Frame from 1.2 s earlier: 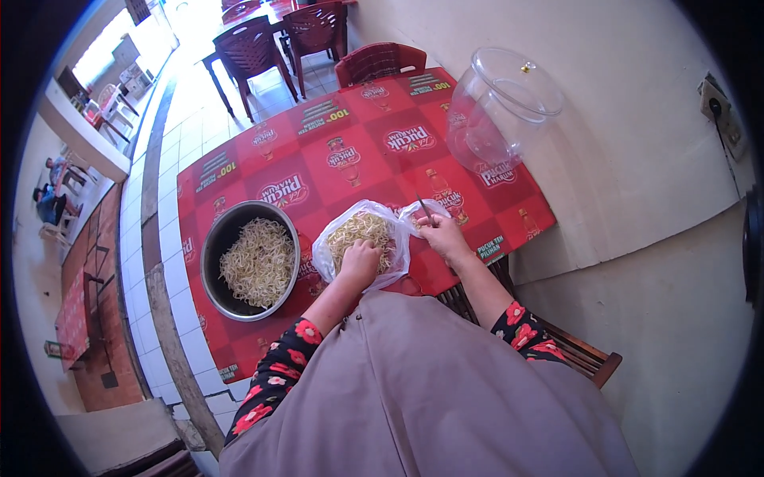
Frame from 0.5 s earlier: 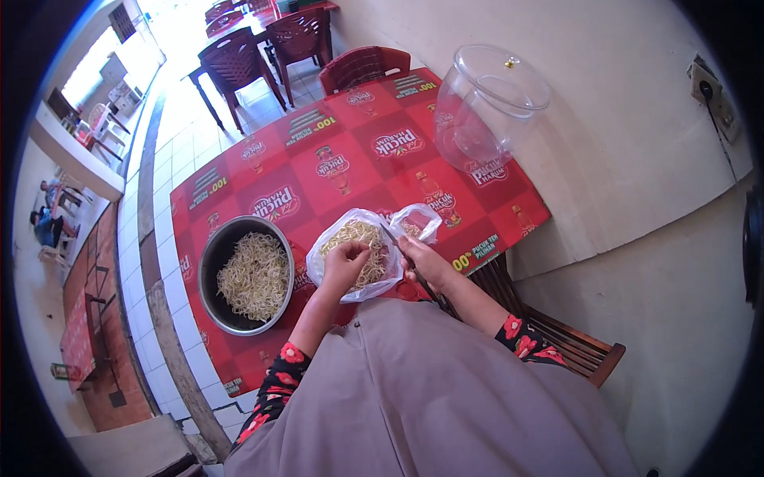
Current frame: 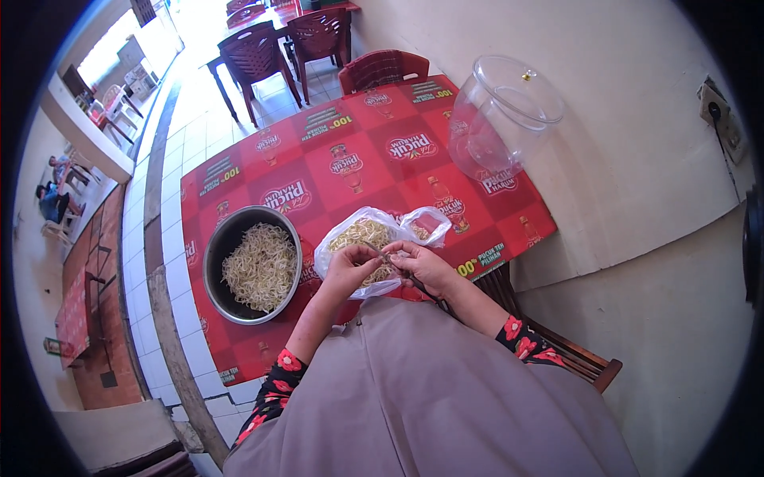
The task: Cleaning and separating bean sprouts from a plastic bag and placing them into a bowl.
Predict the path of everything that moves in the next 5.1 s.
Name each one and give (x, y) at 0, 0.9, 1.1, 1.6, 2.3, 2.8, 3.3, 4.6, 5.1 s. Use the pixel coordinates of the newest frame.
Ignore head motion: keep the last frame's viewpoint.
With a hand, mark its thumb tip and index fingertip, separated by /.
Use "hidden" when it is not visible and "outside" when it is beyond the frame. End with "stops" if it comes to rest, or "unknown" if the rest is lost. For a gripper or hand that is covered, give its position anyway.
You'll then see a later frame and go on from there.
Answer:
small kitchen knife: (403, 272) (428, 229) (428, 222) (436, 251) (426, 285) (423, 284) (419, 284) (382, 261) (402, 233)
pinch of bean sprouts: (380, 254) (361, 258) (308, 262) hidden hidden hidden hidden hidden hidden
pinch of bean sprouts: hidden hidden hidden hidden hidden hidden (357, 257) (372, 265) (358, 247)
left hand: (379, 262)/(379, 260) (362, 263)/(359, 261) (312, 266)/(310, 266) (324, 264)/(321, 253) (361, 269)/(359, 267) (363, 277)/(362, 276) (361, 264)/(359, 260) (370, 256)/(369, 245) (358, 251)/(351, 240)
right hand: (393, 258)/(386, 255) (429, 223)/(423, 223) (432, 216)/(426, 217) (438, 224)/(424, 239) (410, 264)/(409, 261) (406, 265)/(403, 260) (401, 264)/(399, 260) (385, 267)/(382, 256) (406, 240)/(406, 234)

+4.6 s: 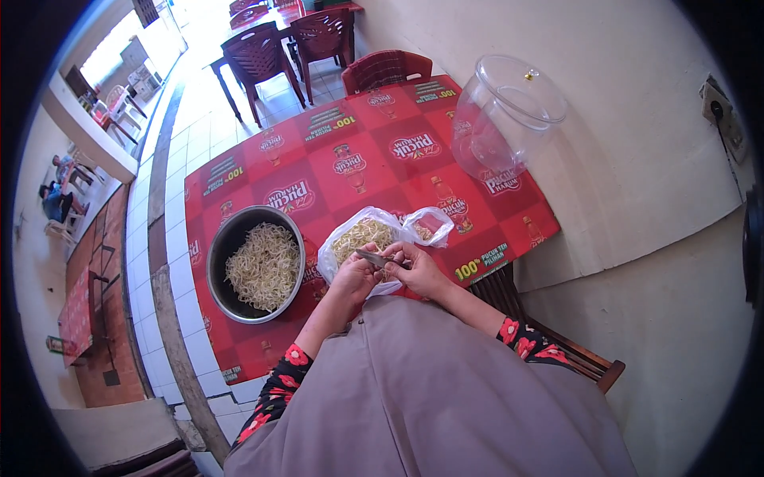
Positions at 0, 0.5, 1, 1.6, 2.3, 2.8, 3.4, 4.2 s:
small kitchen knife: (384, 261) (405, 233) (432, 221) (436, 255) (381, 259) (388, 256) (391, 252) (429, 220)
pinch of bean sprouts: (375, 265) (360, 247) (254, 276) hidden hidden hidden hidden hidden
pinch of bean sprouts: hidden hidden hidden hidden (369, 263) (384, 264) (391, 262) (260, 274)
left hand: (372, 256)/(372, 245) (360, 251)/(353, 240) (272, 278)/(259, 271) (375, 264)/(374, 261) (365, 251)/(367, 246) (380, 251)/(383, 246) (389, 254)/(393, 249) (269, 272)/(267, 272)
right hand: (387, 267)/(385, 256) (408, 240)/(408, 234) (437, 213)/(439, 217) (426, 249)/(419, 253) (388, 261)/(380, 246) (395, 262)/(388, 246) (398, 257)/(396, 250) (435, 217)/(438, 220)

